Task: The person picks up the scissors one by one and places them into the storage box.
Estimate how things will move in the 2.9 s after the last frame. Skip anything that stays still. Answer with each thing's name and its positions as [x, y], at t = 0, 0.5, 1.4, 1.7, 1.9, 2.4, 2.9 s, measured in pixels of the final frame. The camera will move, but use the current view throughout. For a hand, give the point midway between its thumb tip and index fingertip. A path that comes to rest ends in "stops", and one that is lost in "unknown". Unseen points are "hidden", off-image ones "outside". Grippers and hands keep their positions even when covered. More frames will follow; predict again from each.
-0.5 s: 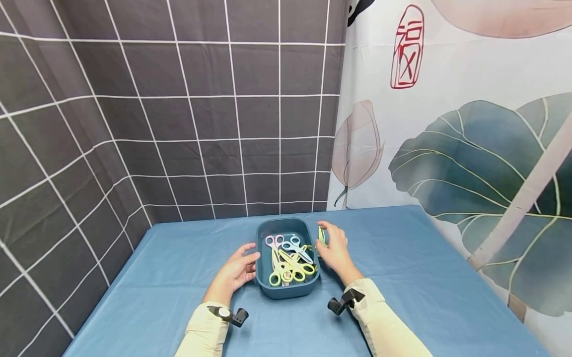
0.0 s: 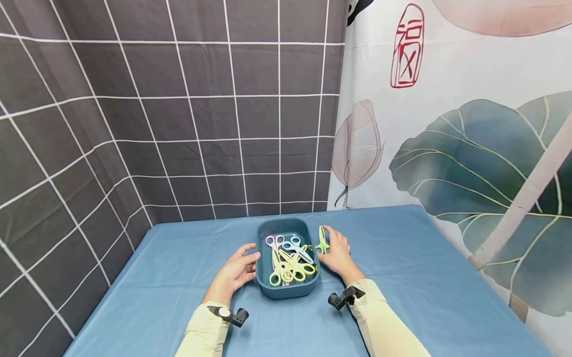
light green scissors: [323, 242] [324, 241] [327, 239] [327, 242] [326, 242] [322, 234] [296, 238]
right hand: [323, 240] [325, 240] [332, 236] [331, 241] [330, 243] [324, 234] [298, 242]

